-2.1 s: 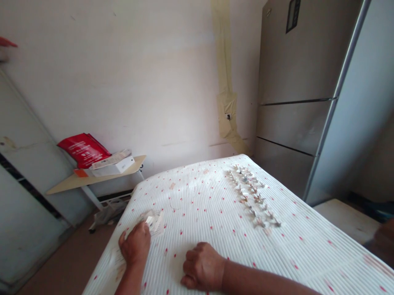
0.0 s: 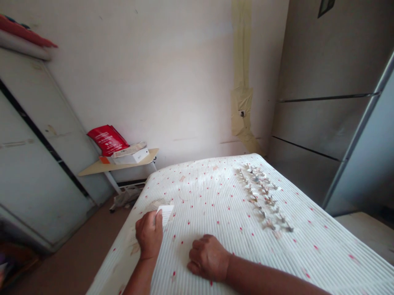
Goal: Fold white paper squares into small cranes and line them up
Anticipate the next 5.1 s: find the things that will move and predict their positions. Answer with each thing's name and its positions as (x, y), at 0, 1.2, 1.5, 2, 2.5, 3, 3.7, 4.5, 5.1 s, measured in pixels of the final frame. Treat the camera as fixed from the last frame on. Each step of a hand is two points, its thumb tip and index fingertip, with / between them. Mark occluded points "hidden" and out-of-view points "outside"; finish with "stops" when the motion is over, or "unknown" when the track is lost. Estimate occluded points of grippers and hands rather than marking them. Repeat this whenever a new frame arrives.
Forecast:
white paper square with printed text: (165, 214) (190, 231) (194, 233) (198, 240) (197, 236) (197, 235) stops
left hand: (159, 213)/(160, 215) (184, 224)/(183, 219) (188, 226)/(187, 217) (189, 243)/(194, 239) (190, 243)/(191, 248) (189, 242)/(188, 245) (190, 241)/(188, 241) stops
right hand: (190, 267)/(196, 261) (204, 238)/(195, 232) (204, 235)/(201, 237) (211, 240)/(210, 246) (206, 230)/(209, 237) (204, 227)/(208, 229) (205, 226)/(208, 229) (207, 226)/(208, 228) (198, 235)/(205, 226)

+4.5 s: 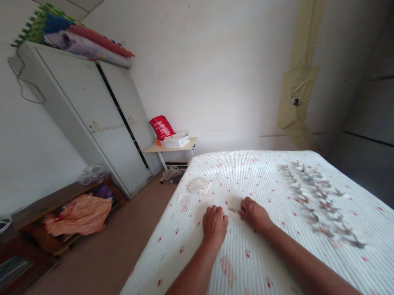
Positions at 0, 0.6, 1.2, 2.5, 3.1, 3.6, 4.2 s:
left hand: (225, 218)/(223, 217) (224, 217)/(223, 217) (225, 218)/(223, 217) (222, 218)/(222, 218) (218, 221)/(221, 219) stops
right hand: (243, 210)/(244, 213) (233, 216)/(240, 210) (245, 214)/(245, 210) (239, 216)/(235, 219) (239, 216)/(235, 219) (228, 219)/(233, 213) (243, 215)/(243, 214)

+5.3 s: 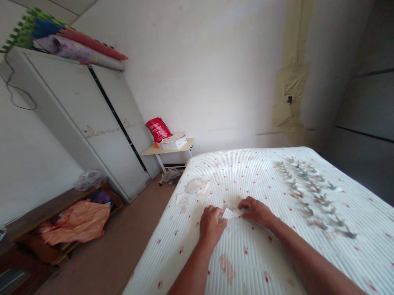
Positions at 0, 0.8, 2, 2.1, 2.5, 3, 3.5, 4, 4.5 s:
left hand: (223, 221)/(223, 215) (222, 221)/(225, 219) (225, 224)/(232, 219) (229, 226)/(236, 223) (220, 221)/(229, 221) (224, 225)/(230, 225) (223, 218)/(223, 225) (222, 222)/(223, 223) (223, 223)/(223, 223)
right hand: (246, 215)/(240, 210) (247, 215)/(240, 211) (245, 225)/(232, 217) (245, 225)/(232, 217) (244, 223)/(229, 216) (243, 219)/(238, 224) (237, 211)/(240, 218) (234, 210)/(238, 212) (233, 210)/(237, 210)

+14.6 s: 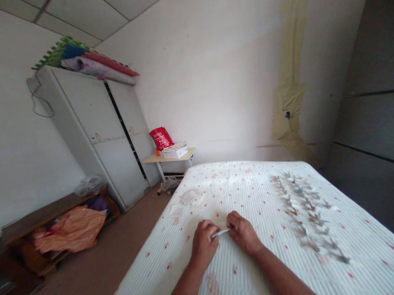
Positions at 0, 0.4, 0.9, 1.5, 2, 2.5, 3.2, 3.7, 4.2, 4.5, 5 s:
white paper square with printed text: (221, 232) (223, 229) (225, 226) (222, 222) (222, 222) (222, 224) (216, 227) (220, 229) (225, 230) (226, 230) (229, 232)
left hand: (213, 238)/(220, 233) (215, 235)/(222, 235) (216, 233)/(222, 231) (214, 236)/(221, 227) (215, 237)/(221, 227) (215, 235)/(220, 229) (210, 224)/(211, 224) (214, 229)/(208, 213) (223, 246)/(226, 230) (224, 245)/(228, 233) (224, 239)/(230, 237)
right hand: (235, 230)/(231, 230) (234, 229)/(230, 230) (233, 229)/(226, 225) (233, 227)/(229, 230) (236, 227)/(231, 229) (234, 227)/(230, 228) (224, 227)/(225, 231) (227, 226)/(225, 220) (236, 227)/(233, 229) (235, 227)/(232, 229) (237, 241)/(229, 231)

